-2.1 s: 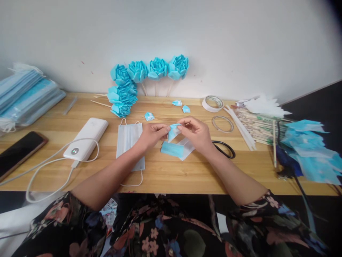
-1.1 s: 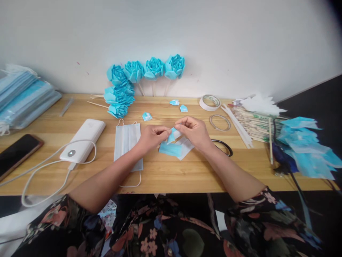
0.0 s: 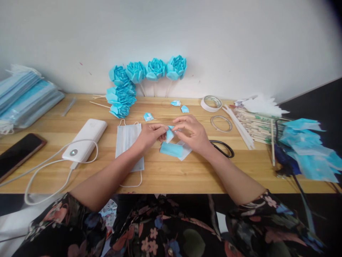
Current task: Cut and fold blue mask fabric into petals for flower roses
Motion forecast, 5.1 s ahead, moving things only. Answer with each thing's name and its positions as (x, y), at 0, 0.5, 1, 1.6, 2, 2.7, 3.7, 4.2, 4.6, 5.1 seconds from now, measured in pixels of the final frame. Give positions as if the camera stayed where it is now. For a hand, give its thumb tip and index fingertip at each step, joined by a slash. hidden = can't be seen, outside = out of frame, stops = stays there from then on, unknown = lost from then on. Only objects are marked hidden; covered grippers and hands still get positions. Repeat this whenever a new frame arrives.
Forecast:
small blue mask fabric piece: (170, 134) (170, 134) (169, 134) (169, 134) (171, 134) (174, 128) (173, 127) (175, 127) (174, 125) (172, 122)
right hand: (176, 130)/(173, 132) (175, 132)/(171, 133) (177, 132)/(172, 131) (172, 132)/(176, 137) (170, 134)/(175, 139) (179, 124)/(178, 127) (176, 126)/(175, 127) (175, 126)/(179, 129) (178, 123)/(178, 129) (175, 128)/(173, 130)

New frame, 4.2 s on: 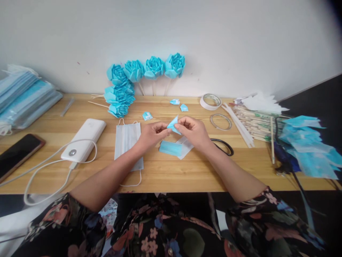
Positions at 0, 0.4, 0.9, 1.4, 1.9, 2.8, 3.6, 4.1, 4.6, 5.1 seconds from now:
left hand: (173, 130)/(170, 133) (170, 127)/(167, 133) (168, 124)/(167, 134) (167, 125)/(167, 133) (168, 127)/(167, 136) (168, 128)/(166, 137) (169, 128)/(167, 137) (167, 129)/(165, 137) (173, 128)/(169, 131) (172, 125)/(168, 133)

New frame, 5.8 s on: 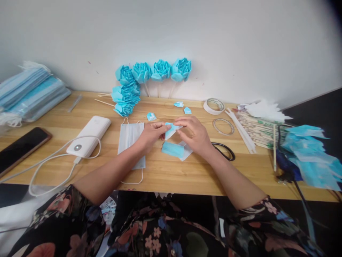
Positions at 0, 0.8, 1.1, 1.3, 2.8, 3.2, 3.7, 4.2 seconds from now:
small blue mask fabric piece: (171, 130) (171, 130) (173, 130) (173, 130) (171, 124) stops
left hand: (174, 125)/(166, 134) (173, 125)/(165, 134) (177, 127)/(168, 136) (173, 124)/(169, 130) (172, 123)/(172, 127) (173, 123)/(171, 128) (174, 124)/(171, 132) (176, 128)/(172, 132)
right hand: (179, 130)/(174, 126) (179, 124)/(177, 126) (172, 131)/(174, 133) (173, 131)/(177, 134) (173, 130)/(170, 131) (173, 128)/(175, 130) (175, 129)/(175, 123) (174, 130)/(174, 124)

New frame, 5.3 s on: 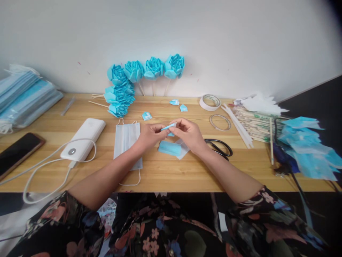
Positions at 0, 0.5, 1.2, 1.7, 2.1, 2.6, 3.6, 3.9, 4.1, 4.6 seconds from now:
right hand: (169, 128)/(170, 127) (172, 127)/(169, 129) (175, 127)/(164, 126) (178, 123)/(170, 117) (175, 123)/(175, 131) (174, 126)/(173, 130) (175, 124)/(175, 127) (172, 127)/(175, 130) (172, 127)/(175, 130) (172, 125)/(172, 126)

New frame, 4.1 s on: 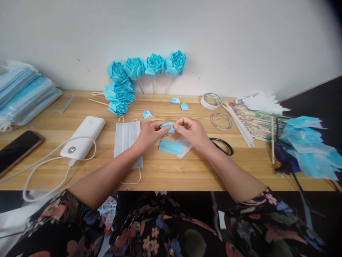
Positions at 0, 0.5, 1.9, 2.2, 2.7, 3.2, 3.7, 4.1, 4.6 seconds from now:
tiny white tape piece: hidden hidden hidden hidden hidden hidden (199, 129) (181, 122) hidden
left hand: (172, 127)/(168, 132) (170, 124)/(167, 129) (172, 124)/(168, 131) (174, 128)/(168, 130) (169, 125)/(165, 128) (166, 123)/(163, 126) (171, 127)/(166, 130) (171, 127)/(167, 131) (171, 128)/(168, 132)
right hand: (173, 126)/(176, 129) (173, 124)/(172, 124) (171, 127)/(175, 129) (171, 128)/(175, 130) (199, 125)/(196, 125) (199, 134)/(195, 135) (201, 131)/(199, 132) (184, 121)/(180, 124) (177, 124)/(173, 126)

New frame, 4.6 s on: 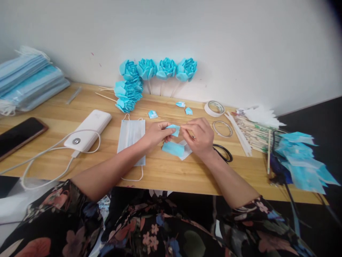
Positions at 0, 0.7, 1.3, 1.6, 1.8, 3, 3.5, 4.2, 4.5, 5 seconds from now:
tiny white tape piece: (195, 139) (195, 139) (195, 139) (195, 139) (195, 139) (195, 139) (192, 139) (195, 125) (183, 128) (182, 130)
left hand: (176, 130)/(173, 133) (177, 129)/(173, 132) (174, 125)/(172, 131) (176, 127)/(172, 135) (179, 127)/(171, 136) (179, 127)/(173, 126) (178, 130)/(176, 125) (179, 131)/(175, 132) (179, 129)/(175, 134) (178, 131)/(176, 137)
right hand: (184, 127)/(179, 128) (181, 130)/(176, 131) (180, 131)/(174, 131) (181, 130)/(177, 124) (178, 133)/(176, 122) (198, 142)/(194, 137) (198, 138)/(195, 140) (198, 125)/(196, 127) (187, 129)/(181, 129) (187, 130)/(180, 132)

